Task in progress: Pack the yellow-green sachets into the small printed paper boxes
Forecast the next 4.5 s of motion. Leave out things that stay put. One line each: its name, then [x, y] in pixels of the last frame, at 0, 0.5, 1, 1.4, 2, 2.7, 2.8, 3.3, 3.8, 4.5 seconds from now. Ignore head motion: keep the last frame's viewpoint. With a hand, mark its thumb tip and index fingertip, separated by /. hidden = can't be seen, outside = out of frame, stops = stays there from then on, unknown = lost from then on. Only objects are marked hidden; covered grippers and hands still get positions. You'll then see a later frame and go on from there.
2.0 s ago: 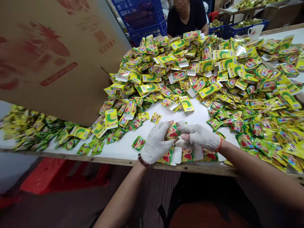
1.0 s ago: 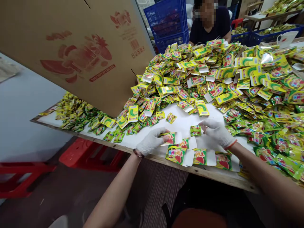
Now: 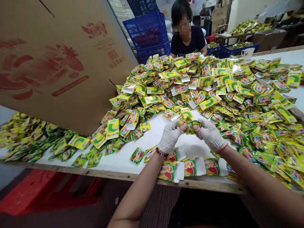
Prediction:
small printed paper box: hidden hidden hidden [142, 115] [187, 122] [192, 134] [191, 134] [192, 137] [195, 138] [191, 132]
yellow sachet: [183, 125] [188, 126] [196, 129] [191, 131] [195, 129] [201, 128] [200, 128] hidden hidden hidden
green sachet: [194, 127] [193, 126] [196, 131] [192, 133] [196, 132] [202, 126] [202, 127] hidden hidden hidden
left hand: [187, 125]/[186, 125] [189, 129]/[184, 127] [180, 121]/[178, 125] [144, 114]/[140, 110] [193, 133]/[188, 111] [189, 138]/[189, 131] [189, 137]/[189, 129] [192, 140]/[192, 132] [193, 138]/[193, 131] [188, 137]/[187, 124]
right hand: [192, 127]/[193, 124] [193, 123]/[195, 129] [194, 125]/[194, 125] [192, 132]/[188, 129] [197, 123]/[193, 121] [199, 122]/[198, 120] [198, 123]/[196, 122] [198, 128]/[204, 136] [197, 131]/[197, 134] [198, 135]/[196, 136]

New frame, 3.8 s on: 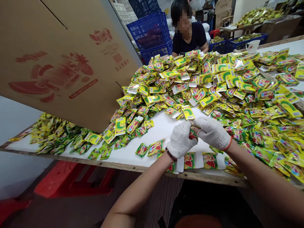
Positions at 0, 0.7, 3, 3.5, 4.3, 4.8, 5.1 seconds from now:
small printed paper box: [193, 134] [189, 128] [177, 136] [177, 136] [177, 136] hidden hidden
small printed paper box: [135, 125] [135, 125] [135, 125] [135, 125] [139, 126] [185, 127] [190, 127]
yellow sachet: [149, 124] [149, 124] [146, 129] [185, 129] [190, 128] [196, 123] [197, 124]
left hand: [191, 134]/[191, 127] [186, 133]/[185, 121] [150, 131]/[145, 129] [189, 127]/[187, 132] [141, 131]/[137, 126] [185, 132]/[185, 121] [189, 131]/[190, 122]

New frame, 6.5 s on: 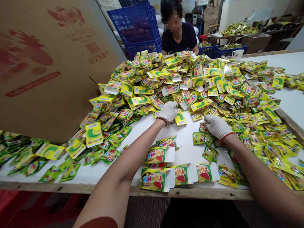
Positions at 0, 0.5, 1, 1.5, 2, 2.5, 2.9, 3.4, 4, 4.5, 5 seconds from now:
small printed paper box: [180, 118] [180, 118] [180, 118] [180, 118] [180, 118] [180, 118] [180, 118] [183, 124] [188, 135] [188, 126] [182, 130]
green sachet: hidden hidden hidden [202, 124] [195, 126] [196, 124] [195, 136] [203, 119] [204, 121] [202, 120] [197, 127]
yellow-green sachet: hidden hidden hidden hidden hidden [187, 127] [192, 135] [201, 119] [201, 120] [200, 119] [195, 127]
left hand: [176, 109]/[179, 110] [200, 141]/[196, 137] [196, 118]/[197, 118] [201, 120]/[196, 121] [195, 120]/[190, 123] [191, 120]/[187, 124] [198, 136]/[191, 135] [188, 116]/[180, 113] [193, 125]/[192, 128] [188, 134]/[184, 116] [181, 137]/[182, 123]
right hand: [206, 123]/[204, 124] [203, 129]/[204, 123] [207, 120]/[207, 120] [199, 124]/[203, 125] [202, 119]/[206, 122] [198, 125]/[202, 124] [196, 131]/[197, 131] [202, 120]/[203, 119] [203, 119]/[201, 118] [204, 117]/[204, 117] [198, 124]/[198, 124]

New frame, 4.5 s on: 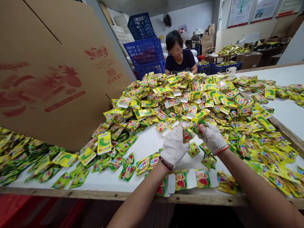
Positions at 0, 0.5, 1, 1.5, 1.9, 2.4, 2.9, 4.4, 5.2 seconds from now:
small printed paper box: [187, 134] [182, 137] [186, 142] [186, 140] [184, 139] [182, 140] [181, 155] [158, 159] [158, 159]
small printed paper box: [205, 179] [205, 179] [205, 179] [205, 179] [205, 179] [205, 179] hidden [194, 183] [200, 175]
small printed paper box: [184, 180] [184, 180] [184, 180] [184, 180] [184, 180] [184, 180] hidden hidden [168, 177]
green sachet: [199, 128] [194, 134] [195, 139] [194, 138] hidden hidden hidden hidden hidden
yellow-green sachet: [196, 127] [192, 134] [193, 138] [192, 137] hidden hidden hidden hidden hidden
left hand: [187, 142]/[183, 125] [181, 144]/[181, 131] [183, 148]/[185, 134] [184, 147]/[185, 132] [184, 144]/[183, 130] [184, 138]/[180, 137] [183, 151]/[173, 135] [189, 173]/[191, 174] [171, 170]/[171, 165]
right hand: [199, 124]/[200, 125] [194, 131]/[195, 131] [193, 138]/[195, 141] [192, 137]/[198, 140] [187, 143]/[188, 146] [198, 139]/[197, 139] unknown

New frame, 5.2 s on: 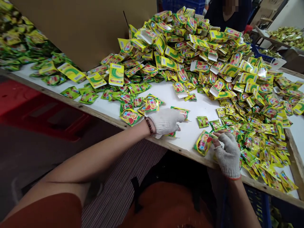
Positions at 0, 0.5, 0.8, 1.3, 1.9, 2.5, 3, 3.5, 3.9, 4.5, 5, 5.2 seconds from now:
small printed paper box: [181, 113] [181, 113] [181, 113] [181, 113] [181, 113] [183, 113] [193, 126] [189, 137] [188, 140] [188, 141] [193, 141] [212, 136]
small printed paper box: [172, 132] [184, 126] [196, 135] [194, 139] [193, 143] [205, 137] [199, 140] hidden hidden hidden hidden hidden
left hand: [179, 128]/[180, 125] [188, 125]/[189, 124] [196, 133]/[194, 125] [195, 134]/[195, 124] [194, 132]/[195, 134] [184, 116]/[186, 110] [190, 125]/[189, 115] [188, 132]/[190, 130] [188, 132]/[189, 133] [184, 139]/[188, 141] [169, 124]/[181, 122] [153, 110]/[162, 105]
right hand: [214, 138]/[212, 135] [206, 139]/[206, 134] [202, 136]/[207, 130] [202, 135]/[204, 127] [201, 134]/[198, 135] [214, 131]/[213, 127] [203, 135]/[204, 128] [196, 137]/[192, 137] [196, 137]/[192, 136] [198, 143]/[190, 137] [204, 139]/[199, 135] [220, 130]/[218, 128]

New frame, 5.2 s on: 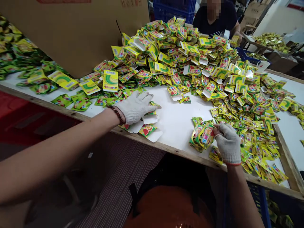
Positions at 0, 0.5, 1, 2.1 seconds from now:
small printed paper box: [150, 112] [182, 121] [185, 131] [181, 137]
small printed paper box: [206, 135] [197, 137] hidden hidden
left hand: [148, 113]/[157, 108] [184, 135]/[176, 119] [182, 135]/[178, 126] [181, 132]/[182, 132]
right hand: [214, 128]/[211, 127] [195, 139]/[198, 128] [191, 135]/[192, 128] [189, 134]/[186, 135]

